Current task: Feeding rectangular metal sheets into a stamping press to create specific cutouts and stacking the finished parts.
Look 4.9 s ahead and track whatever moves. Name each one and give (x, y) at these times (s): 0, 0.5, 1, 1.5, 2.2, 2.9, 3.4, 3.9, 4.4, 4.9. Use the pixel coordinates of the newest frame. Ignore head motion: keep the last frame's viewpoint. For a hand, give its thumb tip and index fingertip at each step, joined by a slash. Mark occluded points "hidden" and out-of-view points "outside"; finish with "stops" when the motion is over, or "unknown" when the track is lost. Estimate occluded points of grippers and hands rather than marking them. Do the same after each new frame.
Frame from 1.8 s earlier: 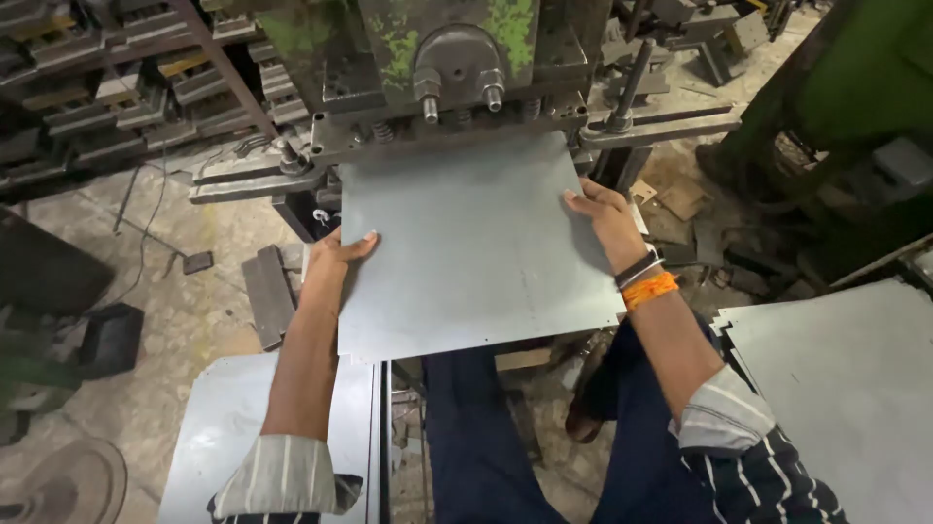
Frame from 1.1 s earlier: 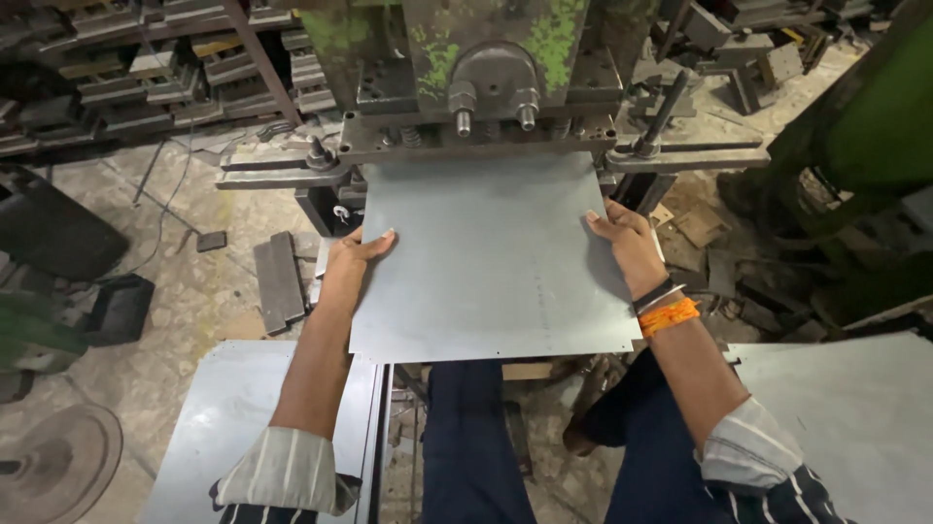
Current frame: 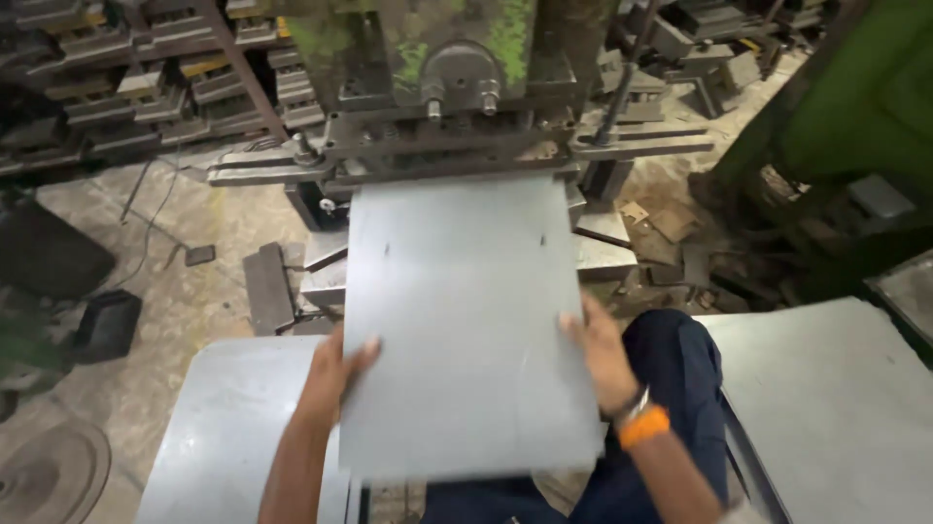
grey rectangular metal sheet: (466, 320) (474, 372) (484, 426) (484, 426) (484, 426) (484, 426) (484, 426) (484, 426) (484, 426) hidden
grey rectangular metal sheet: (241, 434) (241, 434) (241, 434) (206, 489) (475, 286) (472, 243) (471, 251) (466, 259) (465, 265) (497, 451)
left hand: (386, 344)/(375, 333) (393, 391)/(383, 368) (317, 376)/(322, 372) (72, 452)/(58, 481) (375, 296)/(370, 267) (389, 243)/(379, 228) (385, 245)/(375, 240) (378, 244)/(371, 243) (375, 261)/(364, 254) (326, 403)/(301, 382)
right hand: (562, 315)/(564, 292) (564, 357)/(585, 324) (333, 408)/(330, 373) (291, 478)/(300, 423) (571, 264)/(569, 239) (552, 191)/(558, 181) (560, 207)/(564, 205) (554, 209)/(555, 208) (561, 212)/(560, 198) (563, 357)/(573, 311)

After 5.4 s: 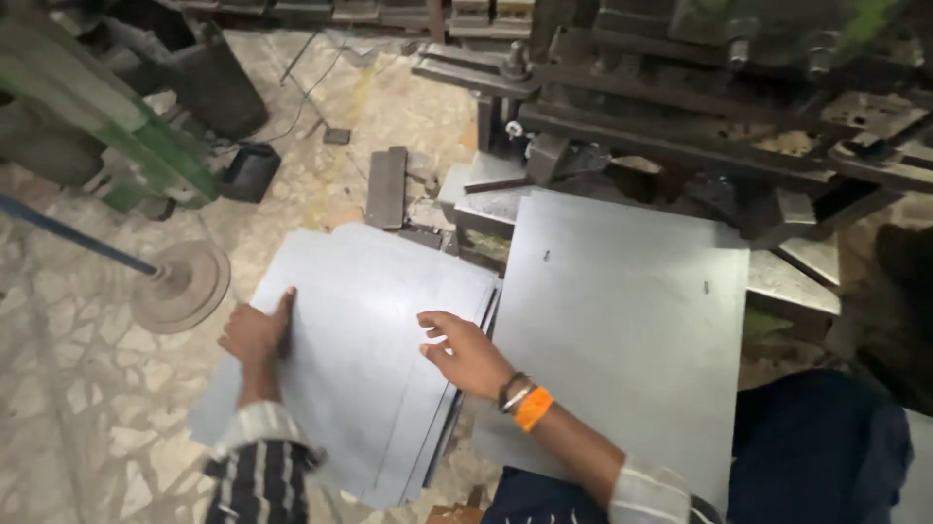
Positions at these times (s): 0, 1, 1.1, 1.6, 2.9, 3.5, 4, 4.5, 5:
grey rectangular metal sheet: (357, 349) (645, 252) (651, 233) (641, 218) (626, 337) (592, 401) stops
grey rectangular metal sheet: hidden (380, 308) (380, 308) (380, 308) (380, 308) (383, 369) (375, 329) (621, 275) (662, 261)
left hand: (294, 293)/(251, 315) (579, 237)/(554, 199) (573, 209)/(562, 187) (576, 172)/(566, 154) (549, 328)/(532, 283) (337, 312)/(288, 322) (277, 271)/(262, 291) (532, 270)/(521, 225) (570, 238)/(554, 221)
right hand: (426, 349)/(420, 318) (768, 265)/(787, 253) (782, 234)/(780, 217) (753, 200)/(760, 188) (742, 359)/(767, 317) (475, 362)/(456, 335) (479, 349)/(477, 325) (745, 309)/(754, 281) (791, 275)/(795, 254)

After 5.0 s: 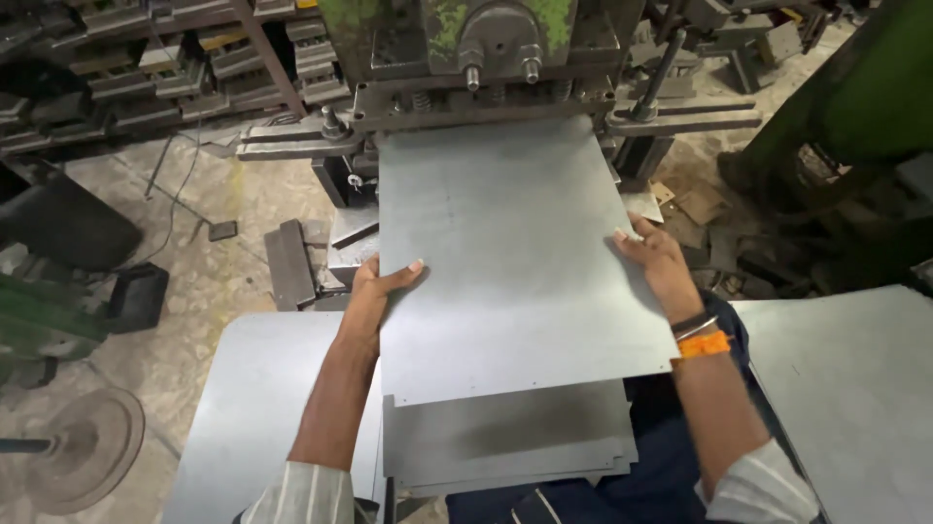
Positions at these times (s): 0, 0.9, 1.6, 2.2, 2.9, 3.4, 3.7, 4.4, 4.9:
grey rectangular metal sheet: (513, 259) (491, 226) (488, 232) (497, 247) (492, 369) stops
grey rectangular metal sheet: (265, 415) (265, 415) (265, 415) (265, 415) (265, 415) (215, 489) (202, 438) (489, 255) (487, 215)
left hand: (419, 268)/(406, 256) (406, 217)/(396, 200) (406, 219)/(397, 210) (419, 250)/(400, 239) (306, 363)/(278, 353) (120, 437)/(103, 463) (95, 390)/(89, 421) (403, 256)/(387, 235) (399, 204)/(388, 192)
right hand: (613, 236)/(613, 217) (585, 188)/(586, 180) (579, 191)/(580, 183) (583, 227)/(589, 198) (448, 365)/(443, 344) (296, 458)/(331, 422) (288, 445)/(304, 408) (580, 228)/(588, 220) (571, 175)/(576, 169)

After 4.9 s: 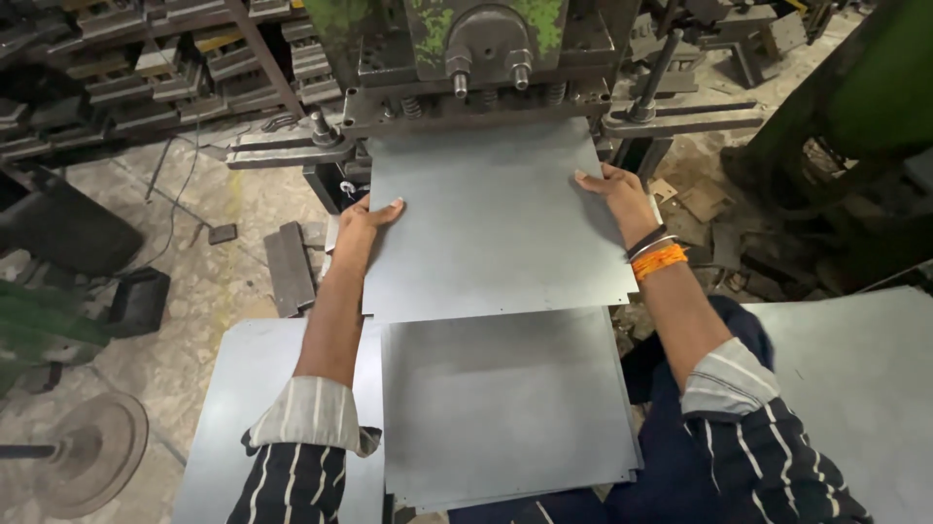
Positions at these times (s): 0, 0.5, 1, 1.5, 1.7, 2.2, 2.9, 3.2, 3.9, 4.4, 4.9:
grey rectangular metal sheet: (493, 218) (497, 220) (499, 224) (500, 292) (505, 359) (504, 362) (499, 372) (500, 401) stops
grey rectangular metal sheet: (262, 408) (262, 408) (262, 408) (262, 408) (262, 408) (262, 408) (262, 408) (262, 408) (213, 433) (465, 313) (499, 230)
left hand: (402, 206)/(391, 192) (406, 204)/(396, 192) (408, 202)/(398, 190) (416, 315)/(394, 287) (423, 380)/(386, 342) (406, 386)/(391, 368) (400, 394)/(383, 358) (267, 409)/(209, 415) (115, 391)/(109, 416) (375, 340)/(367, 304) (414, 232)/(403, 216)
right hand: (579, 176)/(584, 169) (580, 183)/(585, 178) (581, 178)/(588, 173) (586, 285)/(600, 258) (590, 346)/(613, 322) (588, 345)/(594, 349) (561, 371)/(609, 344) (429, 406)/(433, 356) (345, 413)/(350, 382) (573, 280)/(576, 252) (584, 187)/(588, 175)

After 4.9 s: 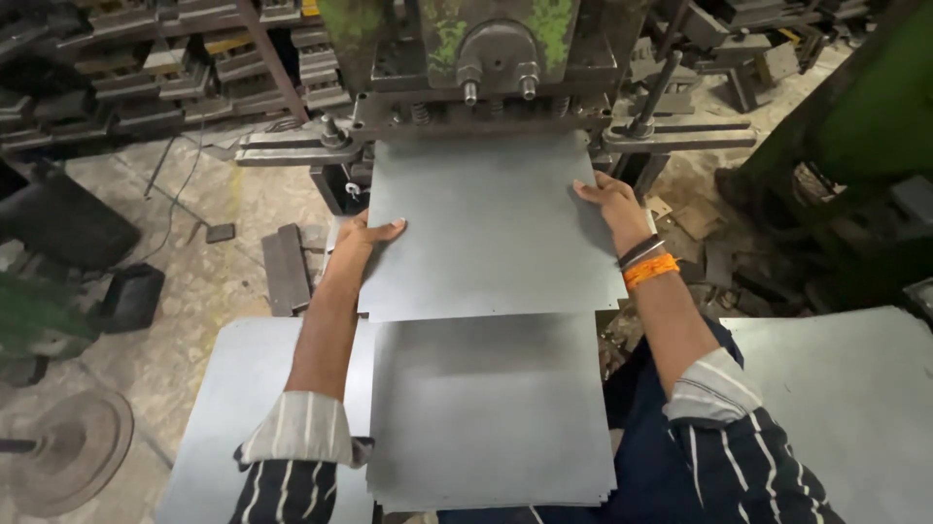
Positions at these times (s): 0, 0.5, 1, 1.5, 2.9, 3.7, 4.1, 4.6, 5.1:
grey rectangular metal sheet: (488, 226) (492, 213) (493, 215) (494, 227) (491, 413) stops
grey rectangular metal sheet: (255, 408) (255, 408) (255, 408) (255, 408) (279, 461) (387, 347) (492, 271) (495, 238) (490, 226)
left hand: (403, 226)/(392, 211) (408, 217)/(397, 209) (409, 215)/(399, 207) (409, 226)/(398, 213) (174, 431)/(148, 465) (244, 340)/(261, 352) (401, 272)/(392, 247) (391, 234)/(389, 226) (406, 211)/(397, 198)
right hand: (577, 185)/(582, 174) (573, 181)/(579, 176) (579, 185)/(589, 188) (580, 187)/(587, 171) (308, 462)/(305, 440) (486, 348)/(514, 321) (593, 259)/(597, 245) (592, 203)/(594, 191) (578, 189)/(580, 178)

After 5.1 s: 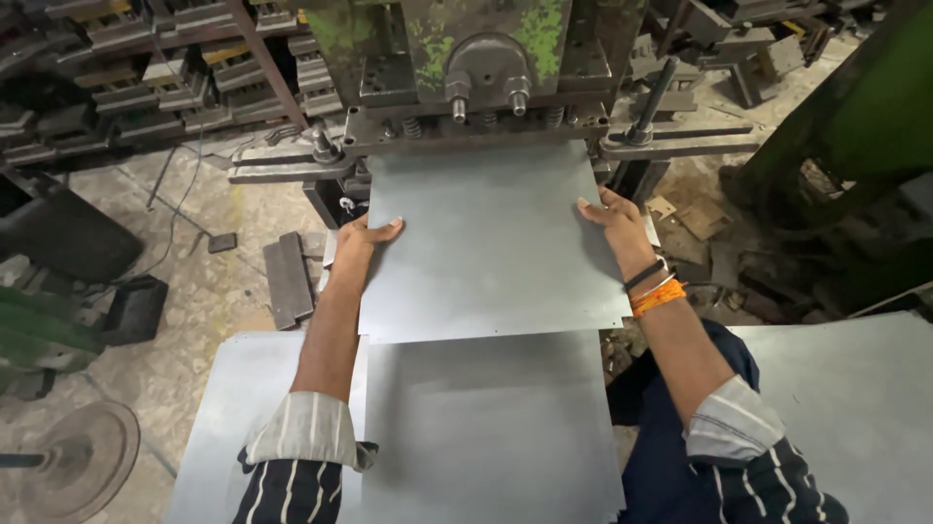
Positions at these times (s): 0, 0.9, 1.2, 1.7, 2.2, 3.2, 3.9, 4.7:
grey rectangular metal sheet: (488, 240) (491, 241) (490, 250) (496, 282) (489, 388) stops
grey rectangular metal sheet: (259, 419) (259, 419) (259, 419) (259, 419) (259, 419) (248, 479) (471, 331) (493, 237)
left hand: (403, 227)/(393, 214) (404, 224)/(391, 214) (402, 224)/(394, 215) (405, 293)/(379, 267) (363, 375)/(338, 345) (120, 454)/(105, 479) (370, 362)/(352, 321) (403, 222)/(396, 213)
right hand: (577, 200)/(579, 189) (584, 204)/(586, 194) (583, 209)/(586, 199) (592, 278)/(606, 240) (572, 372)/(575, 328) (330, 472)/(340, 455) (578, 318)/(577, 292) (579, 201)/(588, 185)

